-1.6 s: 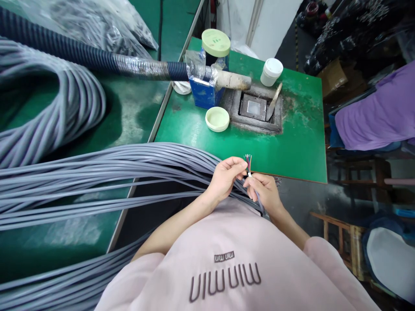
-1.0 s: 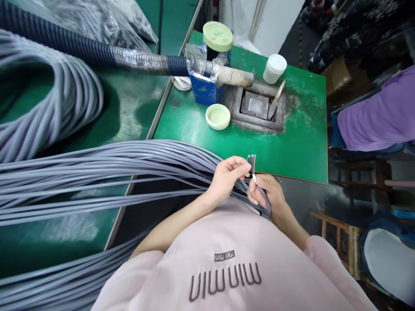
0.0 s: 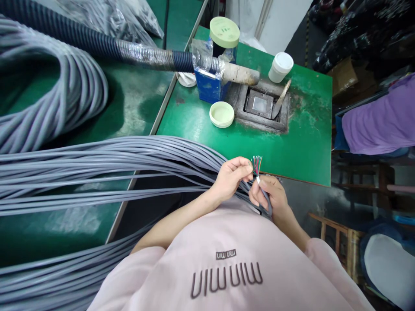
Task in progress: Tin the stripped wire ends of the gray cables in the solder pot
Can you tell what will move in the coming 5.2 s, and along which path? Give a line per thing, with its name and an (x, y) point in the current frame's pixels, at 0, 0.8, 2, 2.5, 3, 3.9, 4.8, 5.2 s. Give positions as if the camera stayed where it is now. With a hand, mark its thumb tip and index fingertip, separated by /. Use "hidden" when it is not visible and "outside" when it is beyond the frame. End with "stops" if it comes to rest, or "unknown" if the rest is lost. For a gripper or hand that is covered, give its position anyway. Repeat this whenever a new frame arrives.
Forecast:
gray cable with stripped wires: (265, 195) (265, 195) (272, 159) (270, 147) (290, 141) (291, 141) (257, 180) (256, 182)
left hand: (254, 167)/(251, 170) (257, 163)/(251, 168) (231, 156)/(235, 154) (233, 160)/(237, 157) (233, 160)/(236, 158) (233, 160)/(236, 158) (258, 180)/(259, 177) (259, 178)/(254, 183)
right hand: (261, 181)/(256, 196) (261, 179)/(255, 192) (239, 114)/(241, 123) (224, 108)/(226, 110) (266, 100)/(267, 101) (270, 104)/(271, 107) (255, 183)/(249, 192) (251, 186)/(249, 196)

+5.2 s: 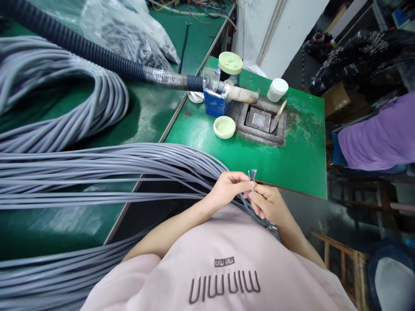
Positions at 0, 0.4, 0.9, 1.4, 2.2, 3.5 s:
left hand: (255, 184)/(251, 189) (256, 186)/(248, 192) (257, 187)/(249, 186) (254, 183)/(243, 187) (250, 180)/(242, 189) (250, 178)/(246, 183)

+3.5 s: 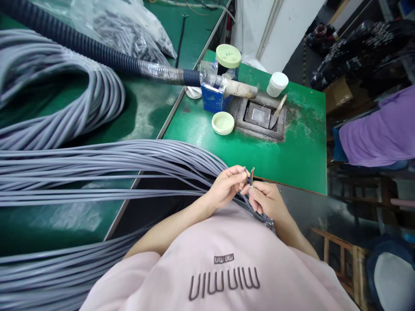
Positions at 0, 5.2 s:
bundle of gray cables: (130, 163) (250, 238)
right hand: (249, 188)/(242, 195) (281, 238)/(285, 226)

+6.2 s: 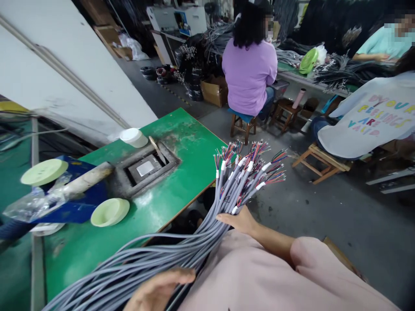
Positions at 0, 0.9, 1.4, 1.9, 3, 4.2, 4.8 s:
bundle of gray cables: (185, 251) (151, 259) (138, 260) outside stops
gray cable with stripped wires: hidden hidden hidden (206, 203) (170, 231) (192, 215) (191, 219)
gray cable with stripped wires: hidden hidden hidden (194, 193) (226, 195) (169, 224) (169, 224)
left hand: (153, 295)/(179, 269) (236, 177)/(237, 175) (246, 167)/(239, 166) (201, 186)/(203, 191) (158, 220)/(170, 222) (181, 210)/(181, 220) (175, 215)/(183, 219)
right hand: (217, 217)/(219, 206) (215, 221)/(217, 202) (213, 224)/(215, 201) (253, 240)/(256, 243) (232, 186)/(241, 187) (203, 210)/(210, 224) (195, 210)/(199, 229)

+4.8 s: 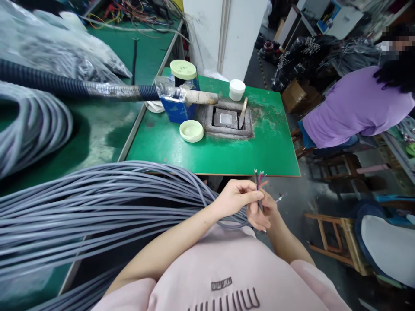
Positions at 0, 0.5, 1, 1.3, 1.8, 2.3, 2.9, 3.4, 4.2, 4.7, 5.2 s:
gray cable with stripped wires: (260, 203) (238, 207) (232, 203) (234, 200) (233, 194) (239, 168) (242, 154) (234, 159) (227, 167) (228, 168) (237, 159)
gray cable with stripped wires: (278, 200) (278, 200) (278, 200) (278, 200) (278, 200) hidden hidden hidden (259, 157) (260, 157) (250, 186)
left hand: (263, 192)/(256, 197) (229, 176)/(224, 176) (221, 182)/(219, 184) (222, 181)/(219, 183) (219, 175)/(218, 179) (205, 162)/(206, 161) (205, 166)/(207, 166) (210, 166)/(214, 164) (249, 190)/(252, 190) (247, 190)/(252, 189) (246, 195)/(258, 188)
right hand: (263, 197)/(253, 213) (228, 190)/(224, 199) (221, 180)/(217, 181) (224, 180)/(222, 178) (221, 173)/(221, 176) (206, 137)/(213, 143) (192, 123)/(196, 126) (190, 120)/(194, 124) (199, 140)/(203, 146) (198, 141)/(202, 147) (203, 124)/(206, 130)

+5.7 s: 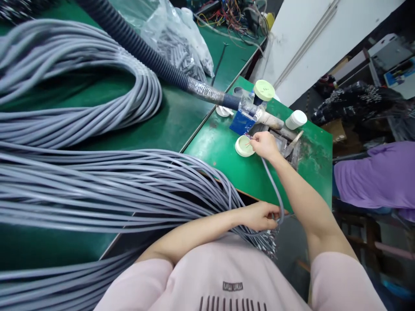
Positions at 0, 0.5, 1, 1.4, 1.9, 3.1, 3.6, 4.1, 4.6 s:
gray cable with stripped wires: (273, 181) (282, 181) (297, 180) (296, 178) (298, 179) (286, 239) (287, 244) (287, 248) hidden
gray cable with stripped wires: (279, 213) (283, 218) (291, 208) (291, 205) (294, 207) (326, 241) hidden hidden hidden
left hand: (275, 227)/(289, 219) (276, 227)/(292, 221) (282, 219)/(296, 209) (284, 214)/(296, 203) (283, 220)/(296, 208) (280, 213)/(274, 209) (281, 218)/(275, 214) (282, 221)/(276, 217) (252, 218)/(252, 217)
right hand: (253, 142)/(251, 145) (262, 138)/(261, 143) (285, 143)/(285, 147) (284, 143)/(284, 146) (287, 143)/(287, 147) (280, 211)/(279, 220) (282, 216)/(279, 228) (283, 220)/(281, 235) (302, 255)/(304, 260)

